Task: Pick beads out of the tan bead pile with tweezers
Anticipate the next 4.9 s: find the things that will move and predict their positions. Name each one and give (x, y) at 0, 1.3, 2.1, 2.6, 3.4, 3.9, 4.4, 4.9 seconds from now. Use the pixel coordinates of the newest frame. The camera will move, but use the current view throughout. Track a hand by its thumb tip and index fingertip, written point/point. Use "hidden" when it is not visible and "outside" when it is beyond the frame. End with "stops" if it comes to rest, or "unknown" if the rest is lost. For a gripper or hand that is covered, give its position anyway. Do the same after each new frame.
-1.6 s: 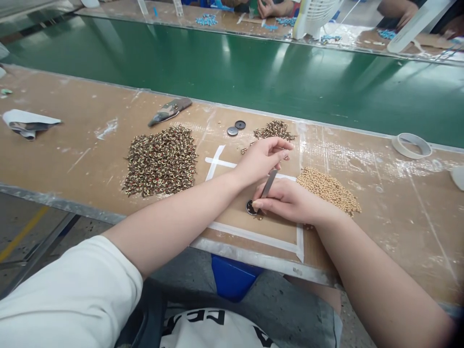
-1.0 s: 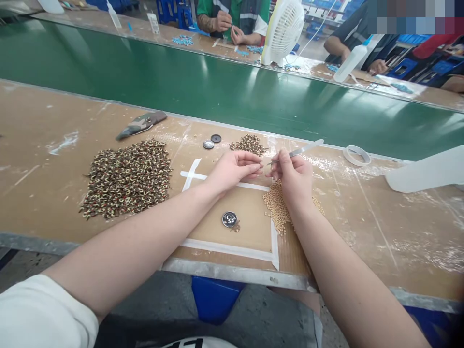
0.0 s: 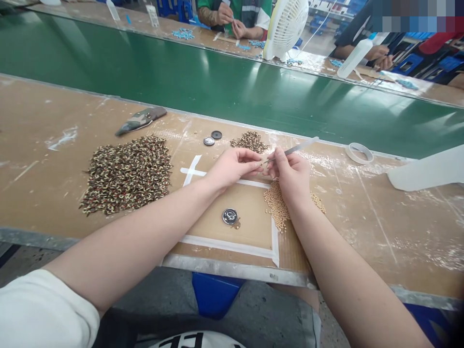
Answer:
metal tweezers: (289, 152) (309, 149) (315, 155) (299, 169) (293, 169) (318, 151) (317, 150) (311, 147)
small dark and gold bead piece: (262, 164) (261, 156) (261, 155) (262, 154) (263, 159) (263, 151) stops
left hand: (265, 164)/(261, 161) (263, 157)/(262, 152) (262, 155)/(261, 148) (261, 154)/(263, 151) (267, 159)/(259, 154) (264, 152)/(251, 147) (263, 153)/(250, 149) (263, 152)/(246, 151)
right hand: (276, 147)/(270, 160) (289, 148)/(279, 157) (290, 151)/(280, 162) (272, 161)/(270, 147) (268, 164)/(265, 157) (294, 148)/(283, 155) (302, 148)/(287, 160) (306, 141)/(290, 153)

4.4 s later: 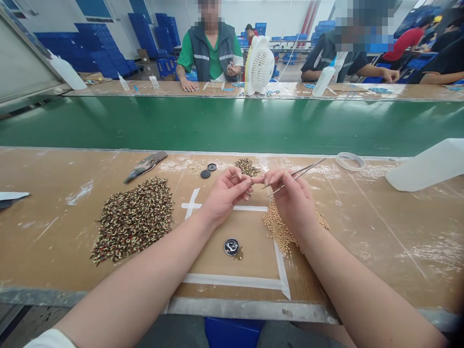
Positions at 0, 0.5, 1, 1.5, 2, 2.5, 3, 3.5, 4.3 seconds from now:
metal tweezers: (296, 175) (292, 171) (298, 170) (289, 171) (279, 180) stops
small dark and gold bead piece: (250, 182) (251, 181) (247, 178) (249, 182) (250, 185) (252, 189) (253, 187) (252, 189) (254, 191)
left hand: (251, 182)/(241, 179) (251, 182)/(237, 181) (250, 180)/(238, 179) (241, 196)/(242, 194) (249, 187)/(245, 190) (255, 184)/(257, 196) (256, 182)/(253, 196) (255, 183)/(253, 198) (257, 184)/(258, 199)
right hand: (283, 175)/(273, 186) (286, 166)/(275, 178) (293, 161)/(282, 172) (276, 170)/(281, 180) (270, 178)/(277, 189) (272, 174)/(270, 183) (277, 171)/(272, 179) (275, 175)/(271, 183) (271, 177)/(270, 185)

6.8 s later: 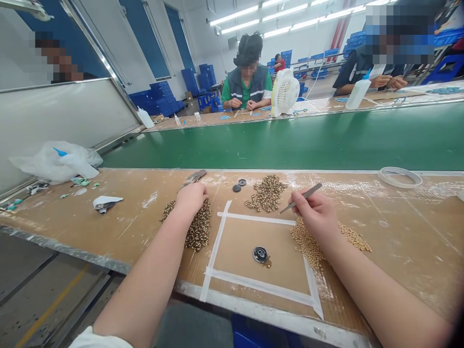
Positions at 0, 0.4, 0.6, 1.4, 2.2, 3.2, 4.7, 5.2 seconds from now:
metal tweezers: (301, 198) (300, 198) (300, 198) (289, 210) (267, 237) (302, 193) (303, 193) (307, 191)
left hand: (205, 197)/(205, 200) (207, 198)/(206, 199) (209, 199)/(206, 200) (264, 190)/(261, 189) (286, 212)/(290, 213) (285, 215)/(285, 206) (286, 210)/(278, 203) (284, 208)/(282, 201)
right hand: (292, 193)/(290, 205) (293, 193)/(291, 206) (293, 192)/(290, 205) (282, 204)/(283, 218) (256, 243)/(269, 255) (296, 186)/(295, 200) (298, 185)/(296, 199) (306, 181)/(300, 196)

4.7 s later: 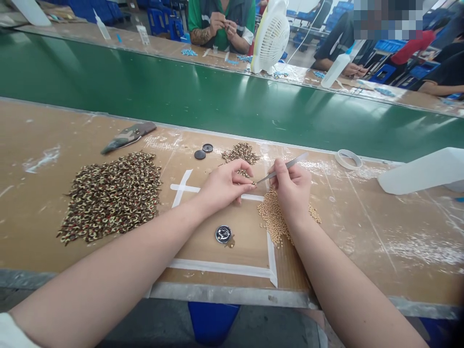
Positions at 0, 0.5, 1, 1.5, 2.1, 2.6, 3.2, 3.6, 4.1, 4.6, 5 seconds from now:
metal tweezers: (281, 169) (286, 168) (273, 178) (262, 183) (280, 176) (262, 183) (266, 182) (283, 171) (266, 182) (256, 191) (268, 178)
small dark and gold bead piece: (254, 184) (255, 183) (244, 179) (246, 180) (255, 181) (250, 180) (252, 179) (256, 185) (244, 171) stops
left hand: (258, 187)/(249, 178) (256, 184)/(254, 177) (241, 182)/(245, 177) (245, 182)/(250, 174) (257, 179)/(256, 189) (256, 181)/(253, 191) (257, 181)/(252, 192) (259, 183)/(258, 197) (247, 160)/(239, 176) (245, 156)/(233, 172) (247, 158)/(236, 175)
right hand: (278, 158)/(270, 175) (289, 155)/(276, 172) (262, 172)/(275, 192) (250, 184)/(270, 198) (271, 166)/(270, 187) (252, 183)/(259, 198) (256, 177)/(262, 196) (282, 158)/(270, 177) (258, 177)/(254, 188) (244, 207)/(250, 206) (252, 194)/(250, 191)

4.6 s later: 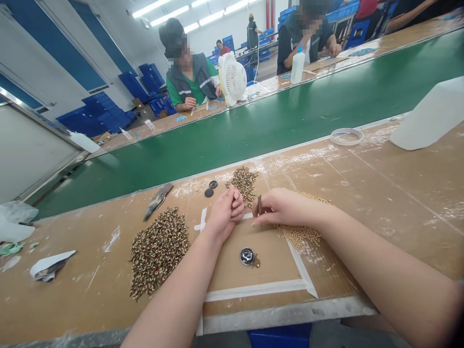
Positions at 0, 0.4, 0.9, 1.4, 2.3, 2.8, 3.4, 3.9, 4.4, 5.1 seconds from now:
metal tweezers: (260, 208) (263, 193) (269, 180) (267, 181) (254, 201) (252, 207) (249, 220) (249, 232) (250, 235) (280, 170)
left hand: (236, 185)/(235, 199) (238, 186)/(238, 200) (244, 191)/(245, 205) (246, 192)/(248, 206) (192, 211)/(195, 211) (180, 219)/(183, 218) (227, 197)/(230, 194) (250, 191)/(252, 187) (255, 194)/(257, 192) (249, 195)/(251, 189)
right hand: (254, 226)/(261, 223) (253, 213)/(254, 210) (251, 188)/(252, 193) (249, 189)/(252, 196) (242, 214)/(254, 225) (242, 225)/(251, 232) (243, 241)/(254, 244) (243, 254)/(253, 256) (244, 258)/(251, 258) (265, 175)/(269, 189)

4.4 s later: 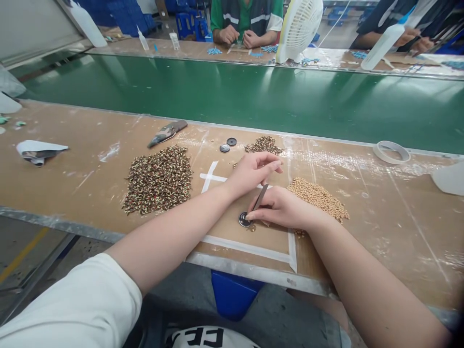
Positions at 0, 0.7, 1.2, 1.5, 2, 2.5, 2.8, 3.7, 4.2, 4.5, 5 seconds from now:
metal tweezers: (258, 201) (332, 148) (334, 147) (331, 146) (328, 145) (290, 169) (262, 191) (289, 174) (315, 152) (329, 146) (319, 143)
small dark and gold bead piece: (281, 165) (273, 160) (277, 174) (284, 172) (283, 168) hidden hidden hidden (280, 169) (281, 175) (281, 177)
left hand: (281, 165)/(281, 165) (270, 164)/(275, 159) (274, 175)/(279, 175) (281, 174)/(289, 170) (287, 174)/(282, 165) (287, 176)/(280, 170) (285, 170)/(276, 168) (284, 169)/(279, 167) (286, 167)/(276, 171) (287, 173)/(279, 172) (286, 180)/(277, 173)
right hand: (246, 218)/(249, 221) (310, 147)/(303, 165) (318, 142)/(308, 163) (324, 138)/(312, 153) (334, 139)/(320, 156) (276, 182)/(274, 191) (249, 210)/(253, 213) (273, 183)/(270, 193) (327, 138)/(318, 156) (323, 140)/(316, 157) (309, 144)/(302, 165)

